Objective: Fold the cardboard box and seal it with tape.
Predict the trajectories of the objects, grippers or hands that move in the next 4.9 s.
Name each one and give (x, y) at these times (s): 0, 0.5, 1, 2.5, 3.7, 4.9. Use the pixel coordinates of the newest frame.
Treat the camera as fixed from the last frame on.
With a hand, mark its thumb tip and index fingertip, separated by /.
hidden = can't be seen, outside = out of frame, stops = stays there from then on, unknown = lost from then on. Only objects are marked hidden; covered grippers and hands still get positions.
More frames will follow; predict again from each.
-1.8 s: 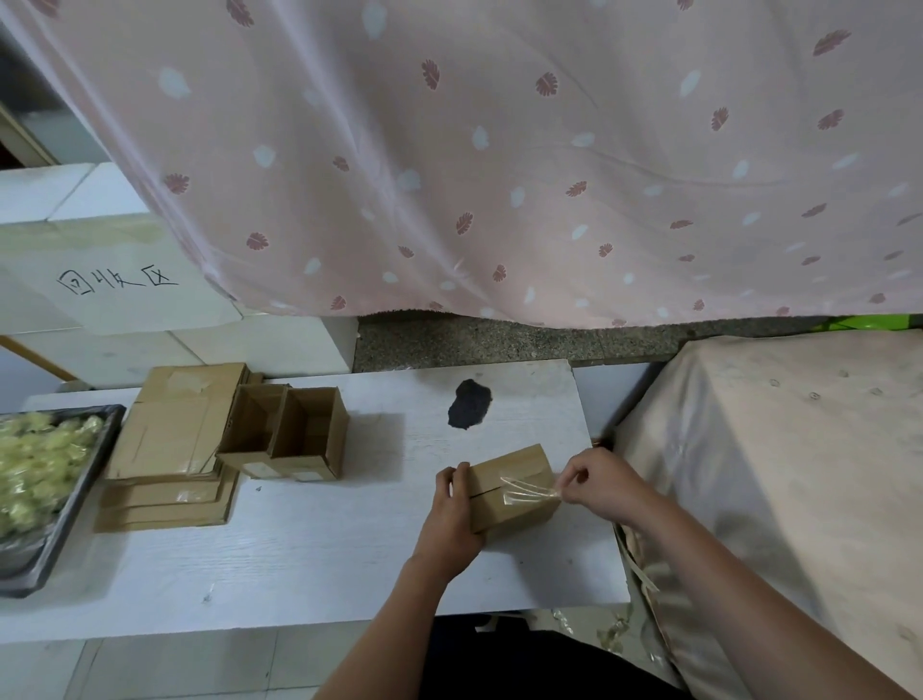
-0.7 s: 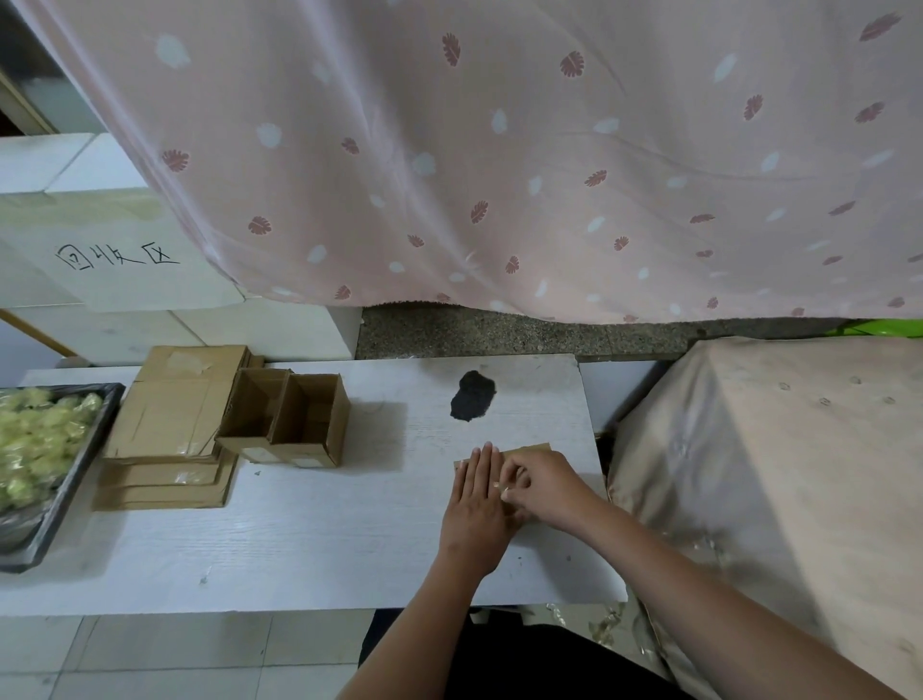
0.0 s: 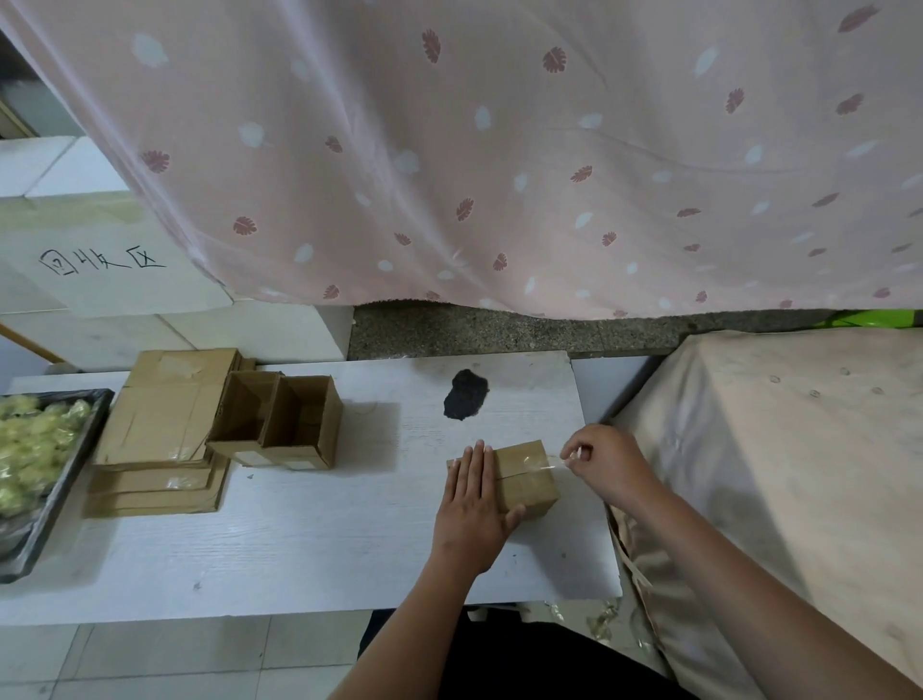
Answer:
small cardboard box with flaps: (508, 481) (505, 481) (508, 482) (527, 475) (544, 484) (544, 486)
piece of clear packing tape: (555, 460) (537, 479) (552, 465) (548, 473) (564, 483) (559, 492)
left hand: (523, 501)/(485, 445) (523, 502)/(483, 445) (523, 502)/(484, 445) (501, 507)/(482, 435) (513, 506)/(535, 444) (549, 506)/(533, 451)
right hand: (571, 463)/(563, 463) (545, 493)/(524, 472) (539, 479)/(547, 474) (538, 489)/(555, 468) (545, 497)/(560, 488) (548, 494)/(551, 487)

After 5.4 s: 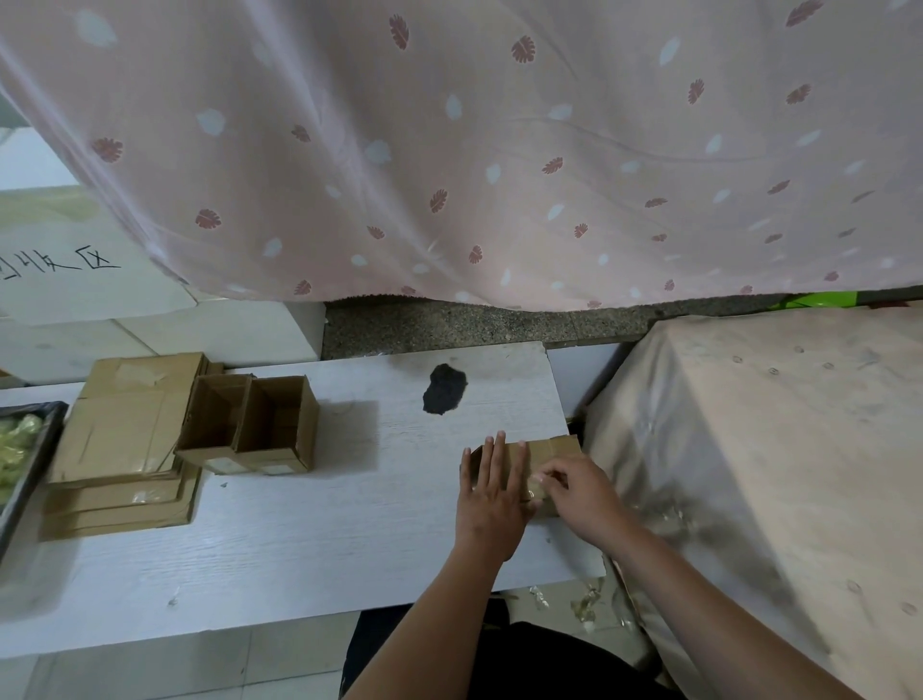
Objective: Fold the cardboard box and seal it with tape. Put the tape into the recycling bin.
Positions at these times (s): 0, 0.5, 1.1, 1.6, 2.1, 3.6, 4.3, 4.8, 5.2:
piece of clear packing tape: (538, 486) (558, 474) (544, 456) (424, 435) (135, 513) outside hidden hidden hidden
left hand: (536, 492)/(517, 440) (535, 489)/(515, 436) (530, 483)/(507, 433) (378, 468)/(349, 440) (83, 582)/(53, 561) outside outside outside outside
right hand: (536, 473)/(531, 481) (552, 470)/(546, 475) (536, 453)/(530, 465) (428, 434)/(415, 438) (121, 525)/(124, 485) outside outside outside outside

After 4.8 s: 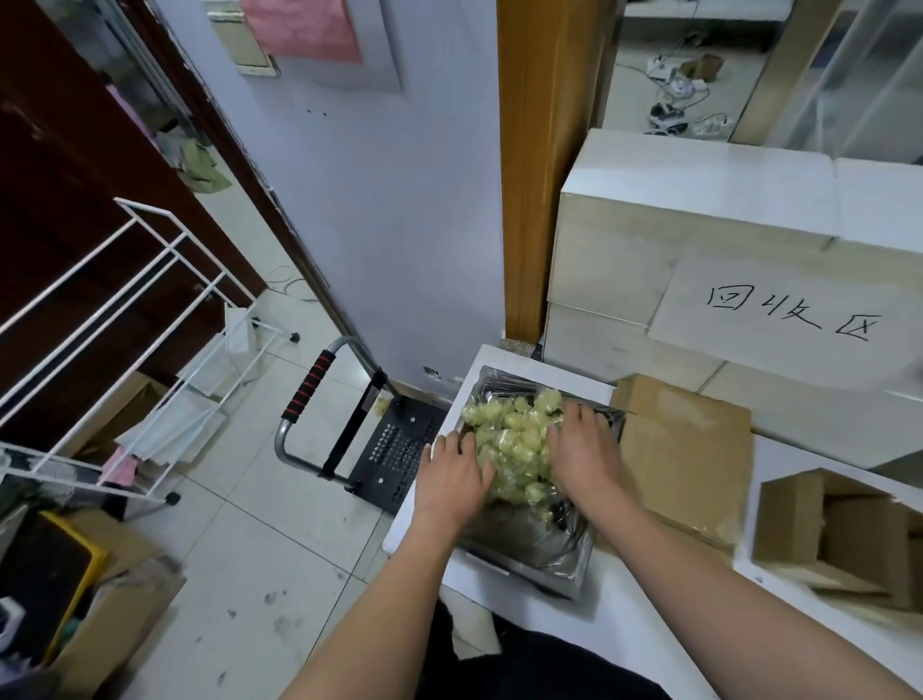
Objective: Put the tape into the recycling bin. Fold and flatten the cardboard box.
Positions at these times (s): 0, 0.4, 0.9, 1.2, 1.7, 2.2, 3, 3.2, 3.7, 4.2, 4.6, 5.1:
left hand: (483, 455)/(467, 433) (520, 465)/(500, 442) (662, 579)/(635, 540) (829, 699)/(780, 630) outside outside outside outside outside outside outside outside
right hand: (550, 422)/(567, 403) (557, 465)/(580, 437) (710, 603)/(742, 573) outside outside outside outside outside outside outside outside outside

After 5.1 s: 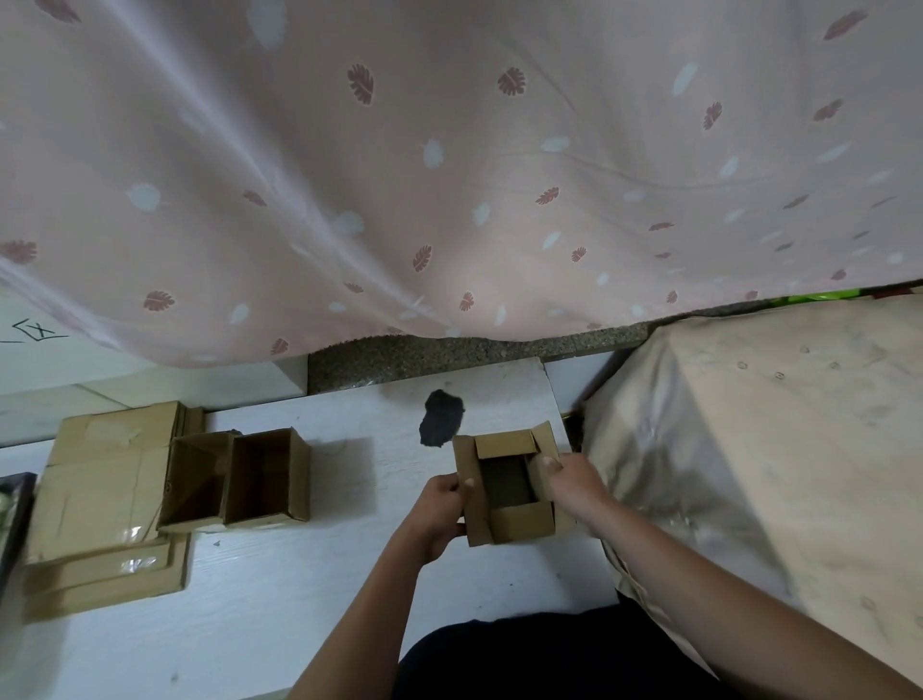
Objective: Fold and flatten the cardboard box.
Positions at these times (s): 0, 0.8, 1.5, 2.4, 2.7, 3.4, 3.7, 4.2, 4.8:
small cardboard box with flaps: (508, 485) (527, 478) (522, 471) (499, 475) (498, 470) (497, 471) (501, 473) (498, 484) (474, 484)
left hand: (471, 481)/(485, 481) (508, 475)/(483, 470) (480, 451)/(495, 460) (481, 508)/(484, 489) (488, 476)/(476, 444) (490, 473)/(476, 444) (511, 485)/(476, 440) (504, 505)/(474, 448) (467, 492)/(385, 503)
right hand: (547, 453)/(546, 480) (536, 474)/(562, 462) (571, 428)/(568, 444) (531, 503)/(549, 460) (506, 472)/(513, 436) (501, 469)/(510, 437) (497, 454)/(511, 411) (507, 451)/(512, 436) (506, 459)/(504, 454)

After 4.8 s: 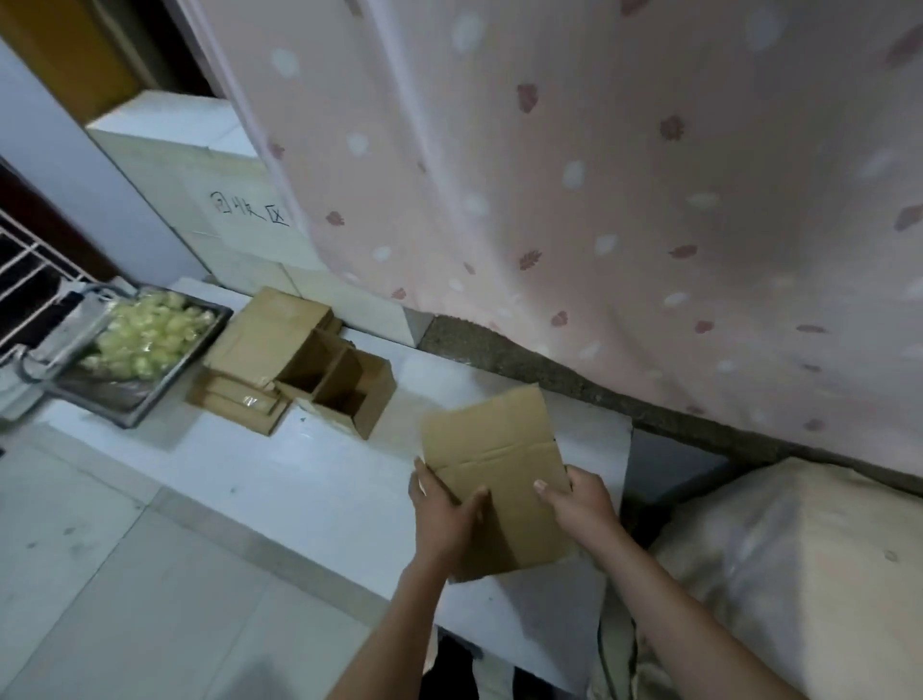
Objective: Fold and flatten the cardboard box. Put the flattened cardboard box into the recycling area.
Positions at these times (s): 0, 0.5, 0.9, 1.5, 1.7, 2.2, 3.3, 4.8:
small cardboard box with flaps: (498, 482) (426, 526) (315, 550) (86, 525) (78, 502) (109, 389) (249, 328) (267, 334)
left hand: (486, 483)/(419, 452) (384, 544)/(369, 541) (266, 576)/(252, 571) (37, 547)/(42, 548) (38, 520)/(36, 519) (67, 397)/(66, 399) (225, 336)/(233, 316) (262, 341)/(269, 320)
right hand: (536, 476)/(537, 473) (474, 512)/(475, 516) (370, 524)/(369, 528) (128, 501)/(139, 498) (119, 481)/(136, 474) (145, 379)/(164, 376) (269, 335)/(279, 345) (270, 340)/(298, 325)

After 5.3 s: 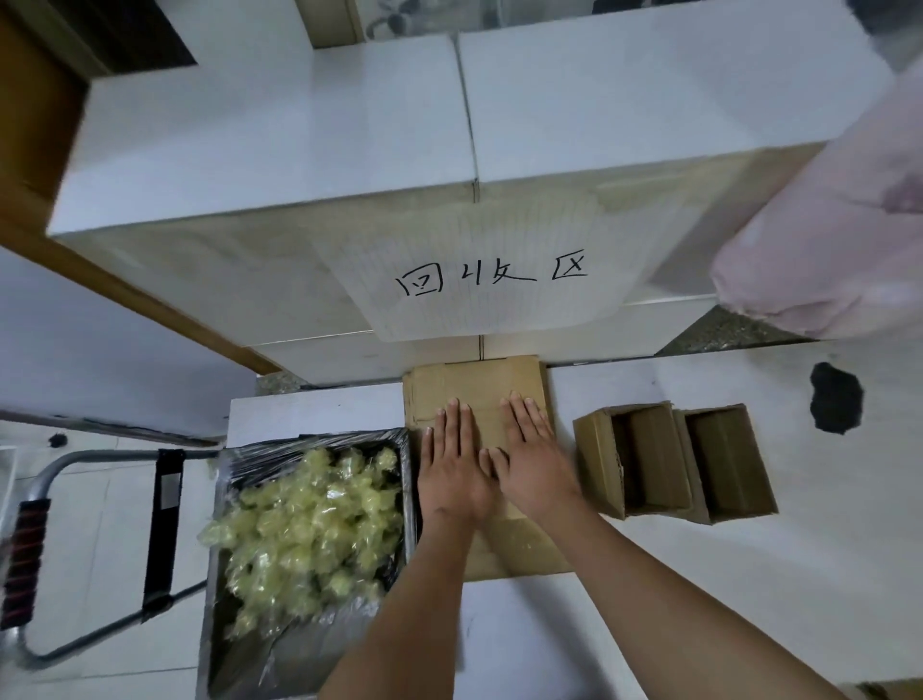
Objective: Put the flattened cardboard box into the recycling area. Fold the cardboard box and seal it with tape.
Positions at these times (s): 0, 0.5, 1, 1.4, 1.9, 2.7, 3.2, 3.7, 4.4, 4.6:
wider open-top cardboard box: (725, 463) (725, 463) (725, 463) (725, 463) (725, 463) (714, 460) (772, 507) outside outside outside
narrower open-top cardboard box: (635, 459) (635, 459) (635, 459) (635, 459) (635, 459) (634, 455) (682, 496) (802, 628) (809, 644) (809, 644)
left hand: (480, 443)/(458, 404) (498, 457)/(465, 417) (602, 617)/(564, 554) outside/(660, 641) (730, 638)/(688, 567) (630, 495)/(593, 451) (680, 546)/(660, 513) outside/(778, 652) outside outside
right hand: (493, 441)/(508, 395) (553, 445)/(549, 406) (653, 622)/(665, 565) outside/(772, 662) (802, 643)/(817, 579) (743, 456)/(744, 452) (799, 499)/(811, 506) outside outside outside

